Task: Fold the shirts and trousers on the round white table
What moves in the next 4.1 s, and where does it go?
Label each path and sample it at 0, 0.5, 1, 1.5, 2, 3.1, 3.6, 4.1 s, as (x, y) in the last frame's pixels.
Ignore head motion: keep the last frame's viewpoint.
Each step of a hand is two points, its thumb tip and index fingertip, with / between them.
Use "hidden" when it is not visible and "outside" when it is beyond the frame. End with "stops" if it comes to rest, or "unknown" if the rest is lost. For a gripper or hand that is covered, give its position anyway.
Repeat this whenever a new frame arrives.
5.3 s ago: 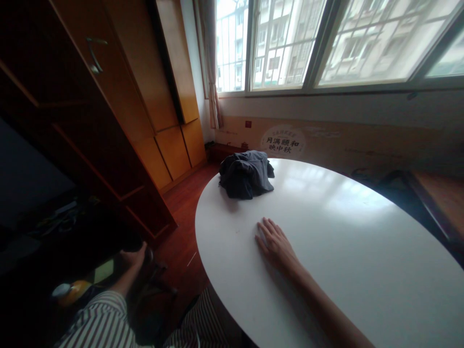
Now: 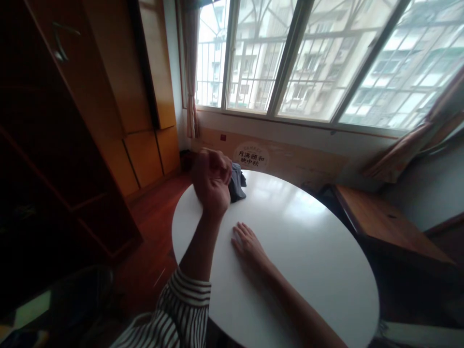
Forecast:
left hand: (203, 153)/(220, 174) (266, 189)/(266, 188) unknown
right hand: (234, 240)/(235, 228) (232, 242)/(232, 228) (234, 241)/(233, 228) (256, 227)/(262, 239) (269, 233)/(270, 227) (263, 252)/(270, 223) (276, 232)/(277, 238) (266, 226)/(273, 237)

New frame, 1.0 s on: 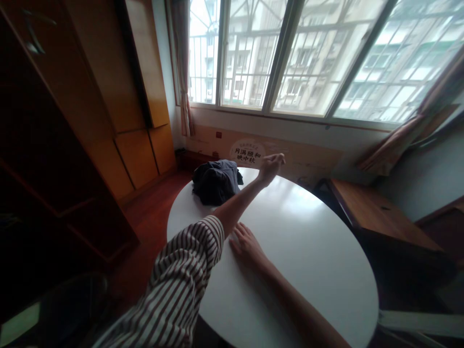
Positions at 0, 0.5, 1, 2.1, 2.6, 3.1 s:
right hand: (231, 241)/(230, 227) (253, 226)/(259, 238) (266, 231)/(267, 225) (260, 250)/(266, 220) (273, 230)/(274, 236) (263, 224)/(270, 235)

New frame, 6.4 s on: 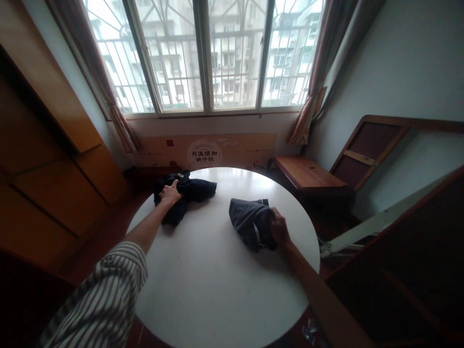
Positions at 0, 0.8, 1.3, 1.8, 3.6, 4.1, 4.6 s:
gray-blue polo shirt: (252, 223) (252, 223) (250, 224) (247, 225) (238, 225) (242, 202) (228, 206)
bundle of dark navy and black clothes: (181, 194) (177, 193) (177, 194) (168, 203) stops
left hand: (185, 194)/(176, 182) (208, 197)/(215, 192) (214, 194)/(217, 187) (213, 240)/(215, 224) (190, 233)/(203, 238) (206, 230)/(207, 220) (210, 200)/(210, 196)
right hand: (268, 211)/(268, 217) (266, 211)/(266, 217) (262, 214)/(266, 217) (257, 215)/(254, 215) (240, 176)/(236, 179) (277, 143)/(262, 144) unknown

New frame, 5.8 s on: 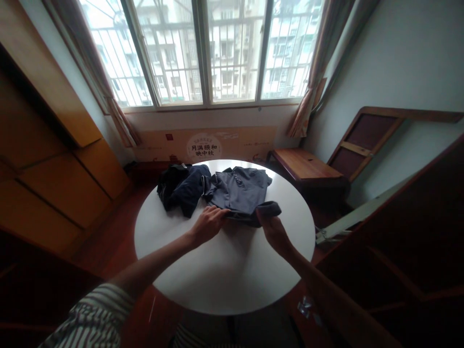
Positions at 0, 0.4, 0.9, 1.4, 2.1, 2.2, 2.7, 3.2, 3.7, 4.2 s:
gray-blue polo shirt: (241, 193) (241, 205) (242, 210) (240, 212) (233, 238) (233, 239) (229, 234) (229, 233) (224, 194) (229, 194)
left hand: (227, 221)/(231, 216) (226, 235)/(232, 226) (230, 228)/(238, 223) (220, 188)/(214, 186) (225, 230)/(232, 224) (223, 230)/(228, 216) (204, 191)/(206, 185) unknown
right hand: (256, 212)/(254, 218) (262, 234)/(259, 229) (266, 228)/(254, 233) (226, 245)/(225, 245) (255, 205)/(248, 196) (256, 206)/(249, 201) (263, 204)/(265, 202) (287, 195)/(285, 193) (242, 186)/(239, 180) (261, 216)/(254, 213)

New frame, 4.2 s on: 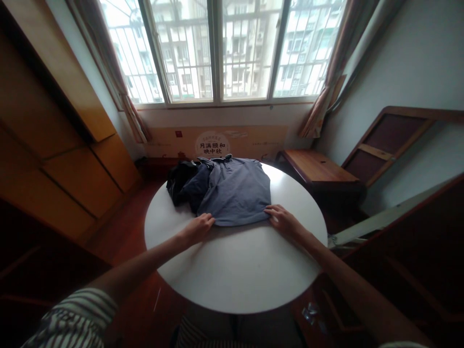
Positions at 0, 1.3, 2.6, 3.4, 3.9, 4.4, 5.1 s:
gray-blue polo shirt: (237, 192) (248, 229) (250, 228) (247, 228) (245, 227) (243, 234) (245, 239)
left hand: (206, 226)/(213, 227) (189, 187)/(193, 181) (201, 169)/(196, 166) (214, 291)/(231, 278) (163, 272)/(176, 268) unknown
right hand: (270, 217)/(263, 213) (216, 254)/(210, 232) (213, 274)/(205, 245) (247, 286)/(245, 281) (331, 255)/(301, 241) (320, 269)/(303, 259) (271, 179)/(278, 179)

